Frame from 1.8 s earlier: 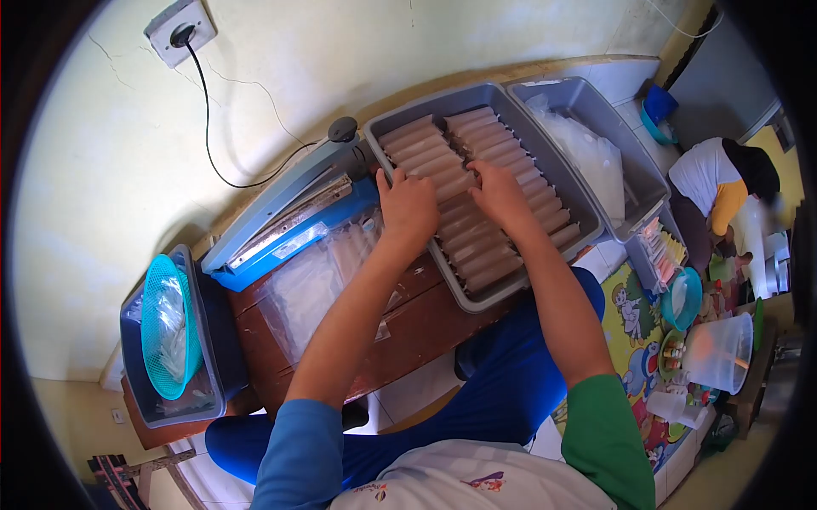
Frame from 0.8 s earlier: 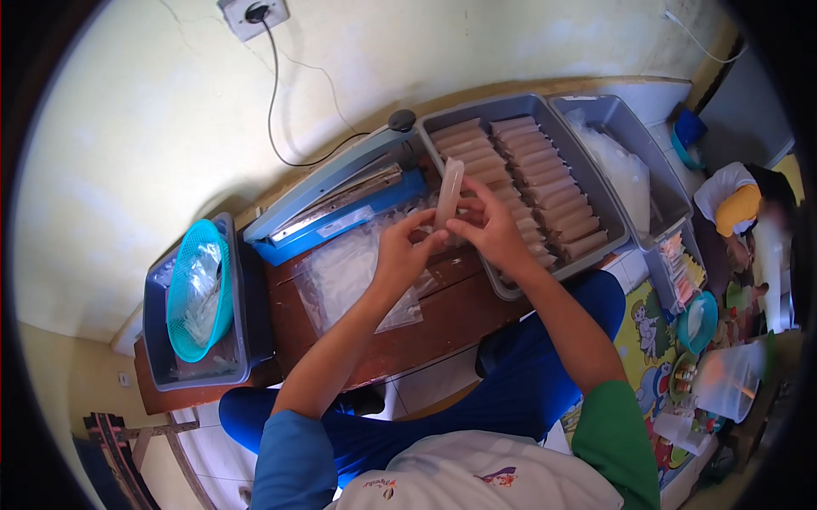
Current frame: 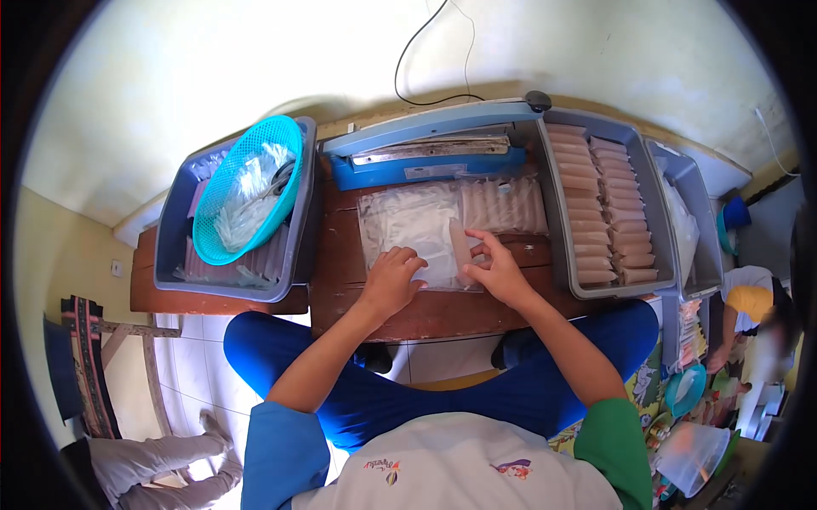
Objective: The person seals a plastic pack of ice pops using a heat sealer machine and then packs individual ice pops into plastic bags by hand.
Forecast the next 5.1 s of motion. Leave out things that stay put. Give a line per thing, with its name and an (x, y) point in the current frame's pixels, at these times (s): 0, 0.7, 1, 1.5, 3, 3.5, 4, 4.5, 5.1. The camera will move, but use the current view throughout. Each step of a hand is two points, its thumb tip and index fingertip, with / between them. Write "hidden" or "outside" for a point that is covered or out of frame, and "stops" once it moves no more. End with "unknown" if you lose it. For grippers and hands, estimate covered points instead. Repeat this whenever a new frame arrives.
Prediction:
pale brown ice pop: (461, 249) (474, 250) (438, 279) (437, 272) (385, 235) (373, 226) stops
left hand: (422, 284)/(423, 267) (410, 267)/(410, 264) (411, 258)/(410, 255) (415, 255)/(412, 252) stops
right hand: (466, 269)/(467, 232) (483, 266)/(483, 246) (465, 294)/(455, 290) (443, 294)/(435, 283) (399, 269)/(393, 253) (390, 259)/(379, 231) (384, 262)/(376, 228) (383, 263)/(374, 227) (404, 271)/(402, 249)

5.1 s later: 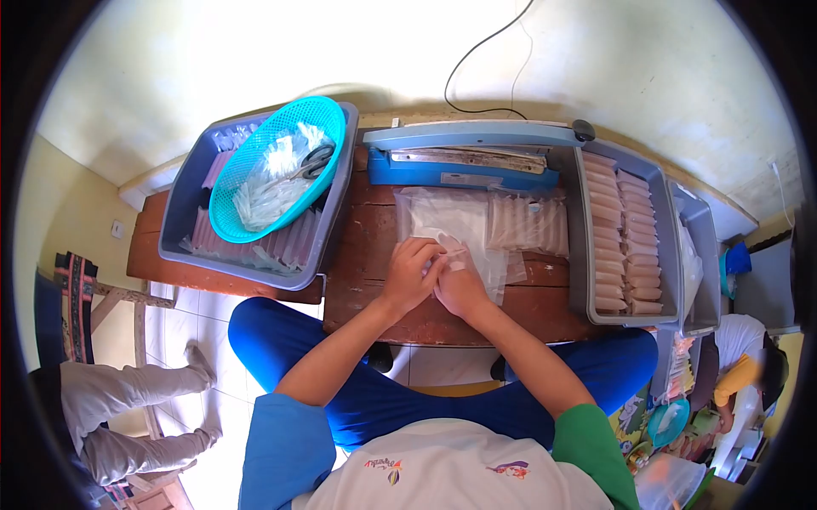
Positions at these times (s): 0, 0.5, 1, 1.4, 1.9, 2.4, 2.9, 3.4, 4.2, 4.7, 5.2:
pale brown ice pop: hidden hidden (617, 233) (611, 212) (608, 213) (623, 204) (586, 223) (521, 242) (456, 306) (431, 258) (421, 237)
left hand: (445, 262)/(442, 253) (474, 276)/(473, 266) (571, 233)/(572, 223) (595, 208)/(594, 196) (589, 207)/(585, 198) (604, 214)/(600, 202) (558, 247)/(558, 236) (490, 267)/(493, 254) (426, 271)/(424, 269) (422, 264)/(418, 260) (426, 264)/(420, 262)
right hand: (428, 275)/(429, 253) (479, 306)/(482, 291) (610, 241)/(611, 237) (622, 217)/(625, 210) (617, 216)/(626, 209) (642, 203)/(642, 195) (603, 218)/(600, 205) (515, 258)/(533, 220) (463, 325)/(461, 322) (428, 287)/(425, 266) (429, 261)/(427, 235)

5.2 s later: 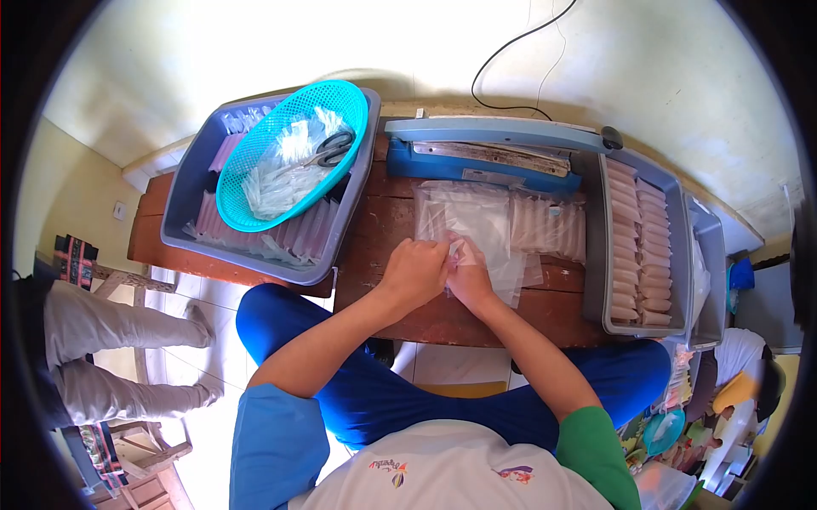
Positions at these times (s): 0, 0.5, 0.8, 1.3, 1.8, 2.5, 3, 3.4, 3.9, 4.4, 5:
pale brown ice pop: (440, 235) (434, 223) (432, 220) (433, 221) (433, 217) stops
pale brown ice pop: hidden hidden hidden hidden hidden hidden hidden (627, 212) (634, 211) (596, 213) (515, 246)
left hand: (446, 264)/(440, 261) (445, 263)/(441, 262) (446, 264)/(442, 262) (446, 267)/(445, 261) (446, 268)/(445, 265) (516, 261)/(506, 251) (606, 234)/(605, 222) (614, 210)/(617, 200) (618, 210)/(622, 199) (581, 242)/(578, 216) (496, 282)/(503, 252)
right hand: (447, 259)/(447, 232) (447, 253)/(446, 225) (443, 246)/(445, 223) (440, 247)/(444, 218) (441, 254)/(446, 235) (527, 281)/(528, 277) (622, 229)/(623, 227) (633, 223)/(637, 211) (644, 220)/(649, 207) (605, 220)/(607, 201) (518, 256)/(520, 233)

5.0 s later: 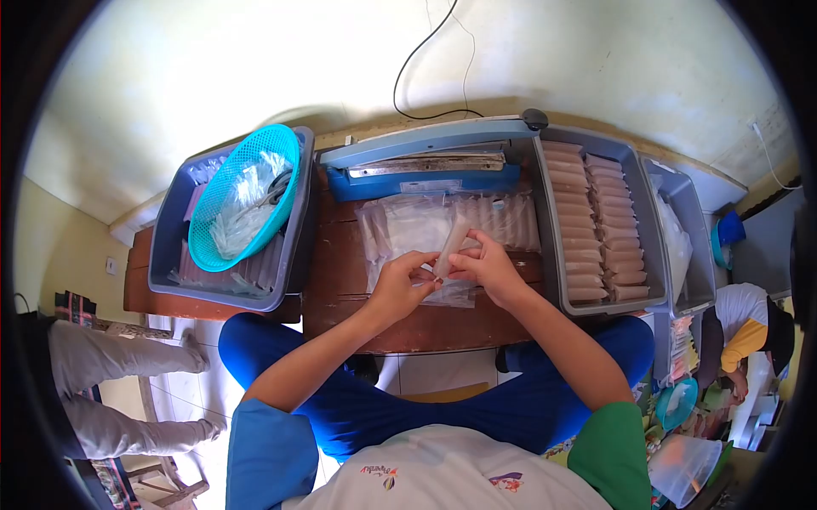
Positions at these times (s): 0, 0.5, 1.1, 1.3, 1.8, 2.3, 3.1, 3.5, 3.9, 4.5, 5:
pale brown ice pop: (451, 247) (449, 286) (417, 295) (412, 288) (399, 242) (397, 232) (393, 230) stops
left hand: (437, 285)/(440, 255) (411, 291)/(416, 278) (402, 268)/(400, 264) (401, 267)/(399, 263) (402, 265)/(398, 262) (404, 265)/(401, 262) (405, 266)/(401, 265) (404, 267)/(401, 265) (404, 267)/(401, 264) (407, 267)/(406, 261) (441, 252)/(435, 249)
right hand: (452, 256)/(457, 233) (452, 297)/(446, 266) (419, 307)/(415, 278) (409, 298)/(408, 278) (398, 265)/(397, 257) (401, 262)/(404, 244) (402, 261)/(401, 235) (402, 258)/(396, 230) (401, 264)/(397, 227) (419, 288)/(420, 252) (503, 270)/(504, 256)

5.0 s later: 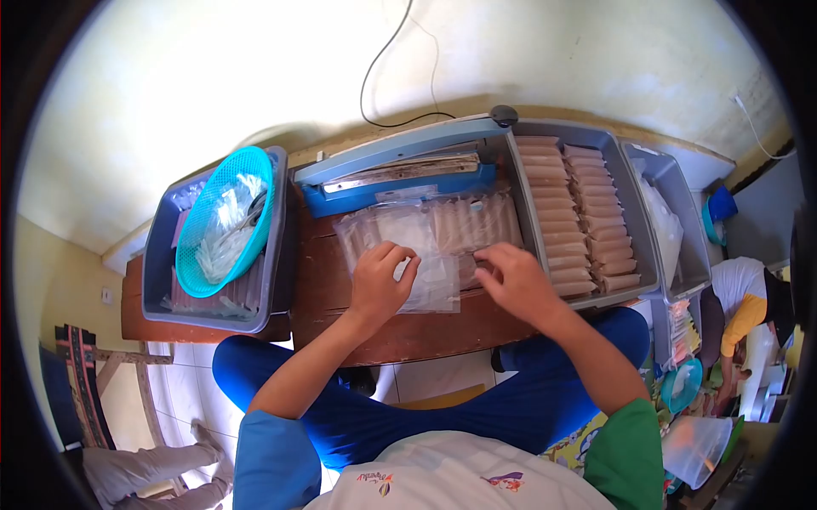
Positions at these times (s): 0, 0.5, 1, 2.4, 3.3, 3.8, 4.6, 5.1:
pale brown ice pop: hidden hidden (546, 172) (487, 200) (417, 285) (407, 305) (390, 247) (386, 235)
left hand: (417, 261)/(411, 258) (518, 212)/(516, 201) (534, 176)/(535, 167) (484, 217)/(484, 211) (394, 294)/(394, 276) (387, 276)/(384, 273) stops
right hand: (482, 273)/(481, 259) (542, 198)/(543, 194) (558, 187)/(564, 174) (497, 202)/(497, 196) (434, 311)/(425, 309) (423, 325)/(403, 314) (388, 271)/(382, 249) (395, 265)/(387, 239)

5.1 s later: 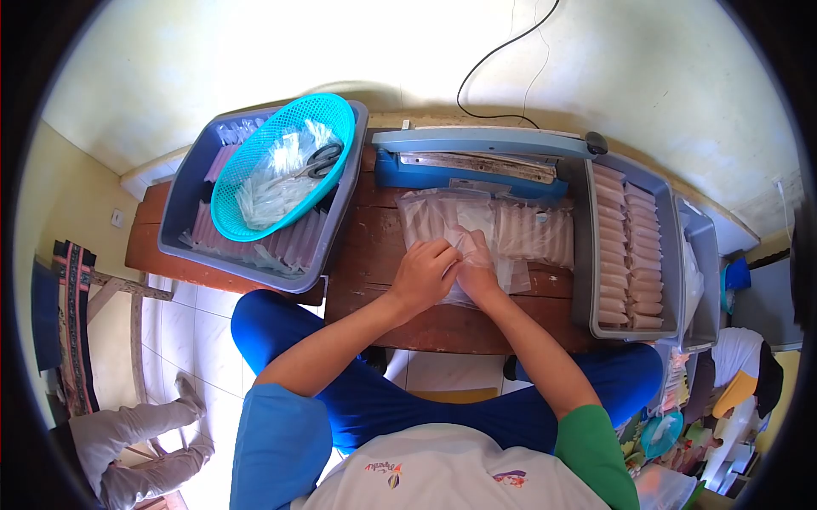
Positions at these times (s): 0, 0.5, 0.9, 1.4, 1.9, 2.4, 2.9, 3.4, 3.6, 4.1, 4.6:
left hand: (458, 265)/(457, 261) (458, 268)/(458, 263) (459, 270)/(458, 265) (452, 277)/(454, 272) (454, 276)/(455, 271) (478, 280)/(471, 271) (575, 236)/(574, 227) (601, 196)/(603, 183) (597, 194)/(597, 187) (598, 194)/(595, 192) (603, 217)/(605, 201)
right hand: (455, 254)/(454, 226) (453, 254)/(453, 226) (454, 252)/(451, 226) (448, 262)/(446, 232) (449, 267)/(448, 245) (485, 309)/(487, 298) (615, 233)/(614, 233) (622, 213)/(628, 203) (617, 208)/(625, 196) (628, 200)/(629, 197) (635, 197)/(630, 182)

